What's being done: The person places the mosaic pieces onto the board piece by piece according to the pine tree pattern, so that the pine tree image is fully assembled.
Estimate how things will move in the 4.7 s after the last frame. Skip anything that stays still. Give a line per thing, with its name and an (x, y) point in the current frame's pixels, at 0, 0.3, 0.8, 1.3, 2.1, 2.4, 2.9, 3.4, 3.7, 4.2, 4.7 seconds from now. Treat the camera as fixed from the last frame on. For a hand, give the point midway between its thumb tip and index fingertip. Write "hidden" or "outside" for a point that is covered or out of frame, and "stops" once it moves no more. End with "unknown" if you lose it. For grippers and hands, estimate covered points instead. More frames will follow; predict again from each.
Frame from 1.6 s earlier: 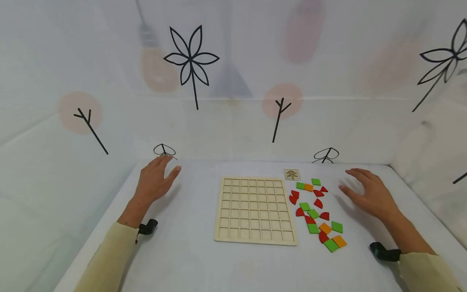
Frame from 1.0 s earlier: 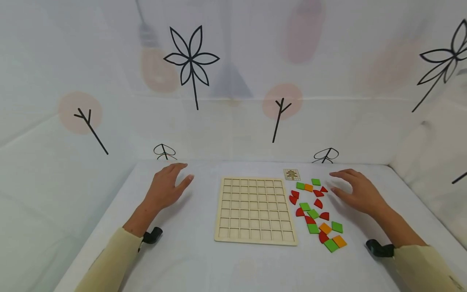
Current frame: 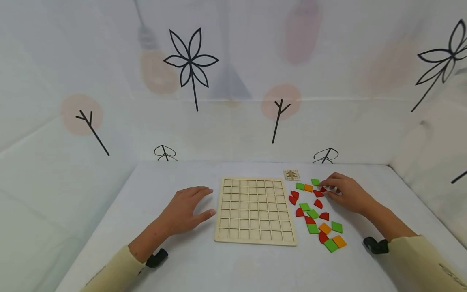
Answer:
small red triangle tile: (323, 190) (323, 190) (322, 190) (323, 190) (325, 191) (327, 190) (327, 191) (328, 191) (328, 190) (320, 185) (307, 182)
left hand: (220, 202) (226, 212) (227, 223) (227, 225) unknown
right hand: (328, 192) (328, 193) (328, 194) (329, 195) (330, 194) (332, 193) (335, 193) (337, 193) (336, 192) (328, 187) (315, 183)

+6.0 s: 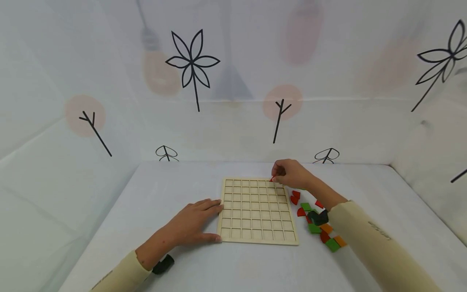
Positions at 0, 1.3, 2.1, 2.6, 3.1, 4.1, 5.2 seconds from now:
small red triangle tile: (272, 179) (253, 184) stops
right hand: (280, 179) (260, 182) (259, 182) (262, 181) (274, 179) (305, 184) (325, 192)

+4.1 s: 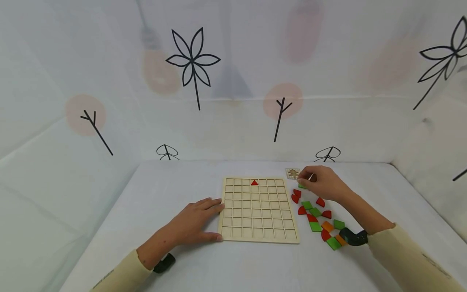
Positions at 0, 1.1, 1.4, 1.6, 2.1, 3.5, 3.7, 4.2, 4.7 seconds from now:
red quarter-circle tile: (320, 192) (320, 192) (319, 192) (319, 192) (319, 190) (299, 184) (294, 183) (283, 181) (274, 182)
right hand: (306, 183) (326, 190) (326, 193) (325, 193) (326, 194) (305, 185) (301, 184) (290, 182) (280, 182)

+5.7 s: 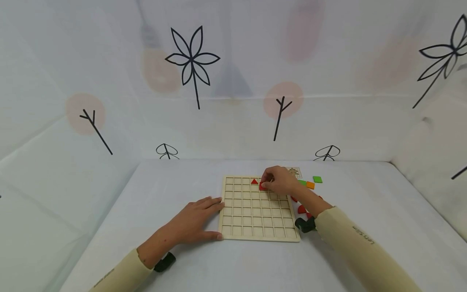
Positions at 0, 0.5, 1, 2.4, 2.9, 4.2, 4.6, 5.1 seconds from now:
red quarter-circle tile: hidden hidden hidden (297, 191) (299, 191) (287, 185) (274, 184) (260, 183)
right hand: (269, 184) (270, 185) (278, 184) (302, 193) (305, 193) (294, 185) (282, 183) (269, 182)

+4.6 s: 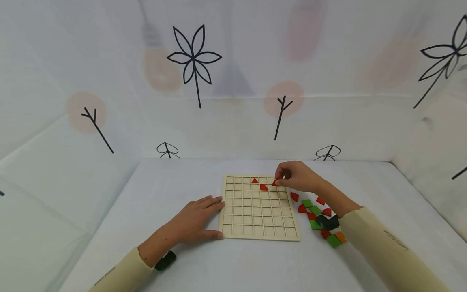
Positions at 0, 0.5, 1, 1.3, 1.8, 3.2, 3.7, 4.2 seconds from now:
red quarter-circle tile: (275, 183) (261, 182) (251, 184) (248, 187) stops
right hand: (283, 183) (270, 181) (259, 183) (256, 184) (254, 185) (277, 179) (298, 178) (309, 182)

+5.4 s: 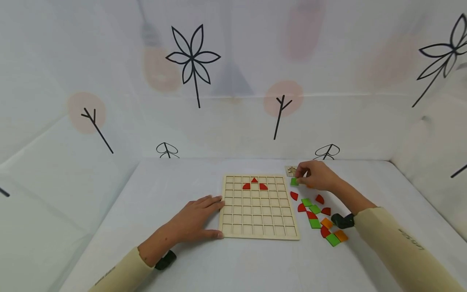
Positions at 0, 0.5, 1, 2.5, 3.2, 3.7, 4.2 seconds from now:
green square tile: (295, 182) (283, 180) (272, 179) (254, 186) stops
right hand: (303, 180) (291, 179) (281, 177) (263, 184) (263, 185) (277, 182) (291, 186)

